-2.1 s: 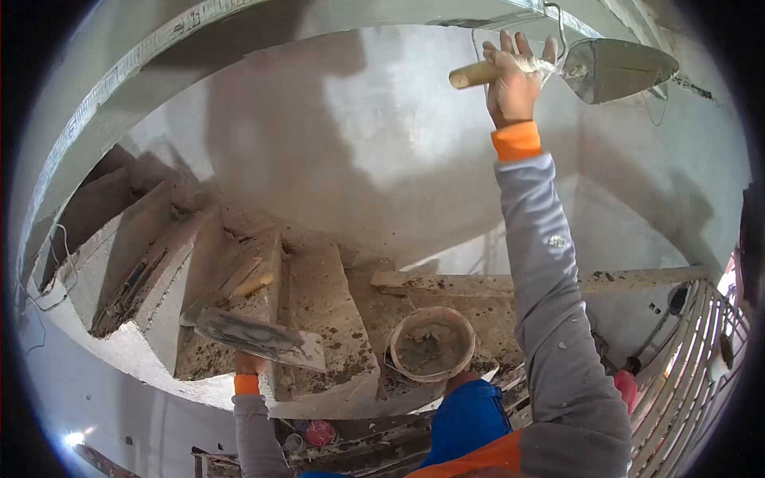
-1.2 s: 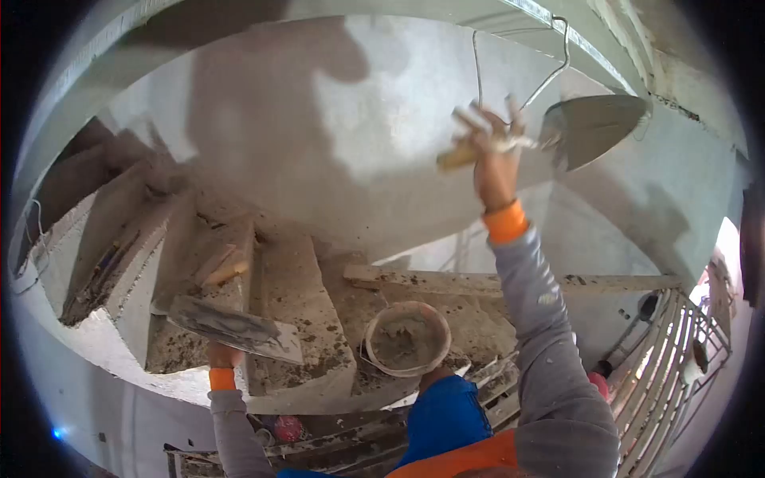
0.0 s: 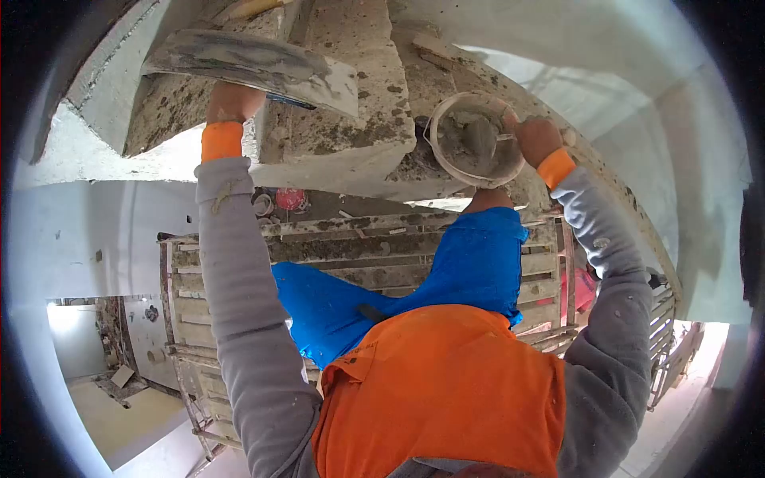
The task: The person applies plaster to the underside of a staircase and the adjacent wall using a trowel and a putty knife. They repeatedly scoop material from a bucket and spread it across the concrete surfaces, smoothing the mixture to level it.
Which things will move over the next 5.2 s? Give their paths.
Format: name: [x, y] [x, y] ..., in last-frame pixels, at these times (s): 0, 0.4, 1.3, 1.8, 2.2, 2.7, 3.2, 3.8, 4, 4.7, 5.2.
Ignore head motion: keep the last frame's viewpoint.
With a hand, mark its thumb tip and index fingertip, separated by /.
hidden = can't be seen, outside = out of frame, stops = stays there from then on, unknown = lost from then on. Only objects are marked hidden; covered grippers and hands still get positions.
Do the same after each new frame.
pointed trowel with wooden handle: [493, 139] [483, 142] [498, 147] [551, 144] hidden hidden hidden hidden hidden hidden hidden
flat rectangular plastering trowel: [253, 69] [254, 70] [253, 70] [258, 69] [260, 59] [260, 58] [260, 57] [265, 57] [263, 58] [268, 55] [276, 49]
left hand: [261, 75]/[260, 59] [261, 77]/[260, 61] [263, 77]/[261, 61] [271, 71]/[267, 56] [267, 67]/[263, 58] [261, 76]/[260, 75] [264, 94]/[265, 88] [263, 82]/[265, 83] [263, 80]/[264, 81] [263, 82]/[266, 79] [274, 78]/[273, 76]
right hand: [520, 138]/[521, 131] [505, 139]/[505, 139] [522, 170]/[522, 155] [544, 168]/[551, 147] outside unknown

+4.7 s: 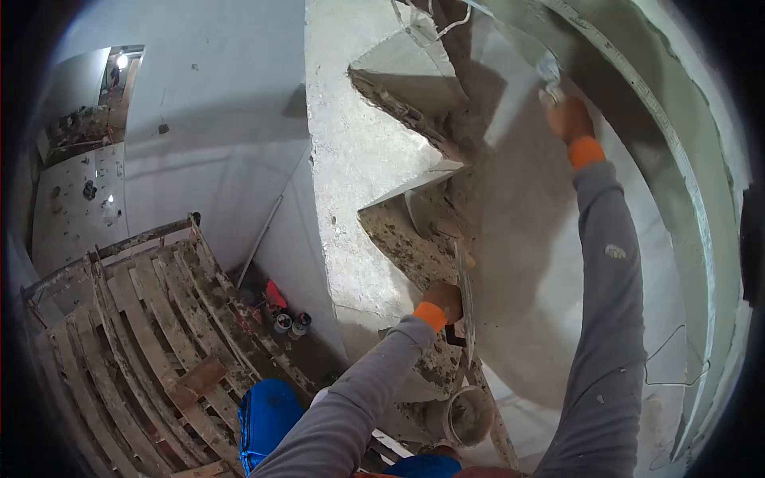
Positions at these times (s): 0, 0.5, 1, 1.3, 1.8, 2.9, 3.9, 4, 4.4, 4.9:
pointed trowel with wooden handle: [551, 75] [575, 95] [575, 65] [564, 79] [586, 97] [590, 102] [640, 150] [626, 135] [615, 147] [651, 172]
right hand: [545, 94]/[553, 93] [564, 115]/[570, 107] [555, 87]/[564, 79] [553, 103]/[563, 98] [573, 125]/[581, 119] [582, 128]/[587, 124] [627, 172]/[629, 164] [616, 161]/[619, 154] [607, 170]/[611, 168] [637, 191]/[642, 180]

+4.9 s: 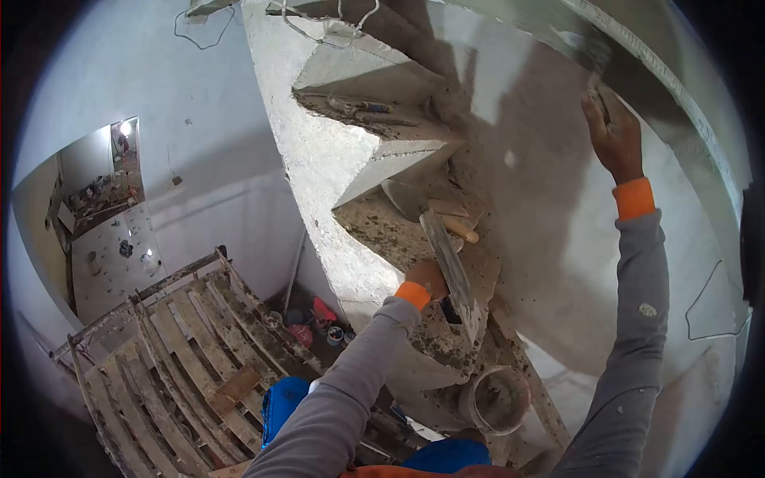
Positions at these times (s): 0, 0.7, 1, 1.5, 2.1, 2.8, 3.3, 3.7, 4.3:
pointed trowel with wooden handle: [595, 68] [607, 66] [629, 113] [651, 112] [629, 133] [602, 100] [629, 112] [605, 80] [632, 116]
right hand: [585, 96]/[592, 83] [605, 101]/[610, 97] [621, 142]/[624, 135] [645, 138]/[648, 129] [626, 155]/[630, 153] [602, 133]/[608, 126] [621, 142]/[624, 129] [600, 113]/[604, 109] [628, 143]/[636, 135]

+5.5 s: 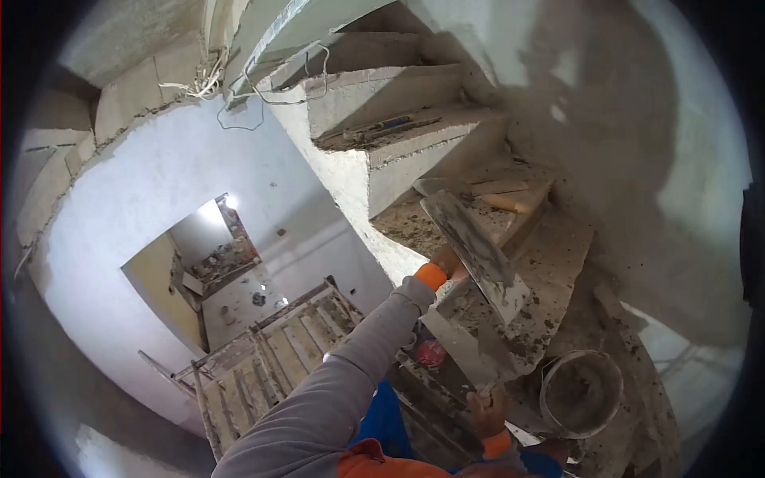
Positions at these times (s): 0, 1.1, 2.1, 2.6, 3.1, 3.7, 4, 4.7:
pointed trowel with wooden handle: [478, 380] [469, 396] [594, 392] [609, 396] [587, 396] [586, 399] [586, 409] [585, 419]
right hand: [471, 396]/[483, 398] [468, 416]/[478, 396] [576, 423]/[595, 413] [619, 417]/[632, 402] [610, 401]/[614, 401] [594, 424]/[605, 405] [586, 440]/[600, 426] [574, 447]/[591, 433]

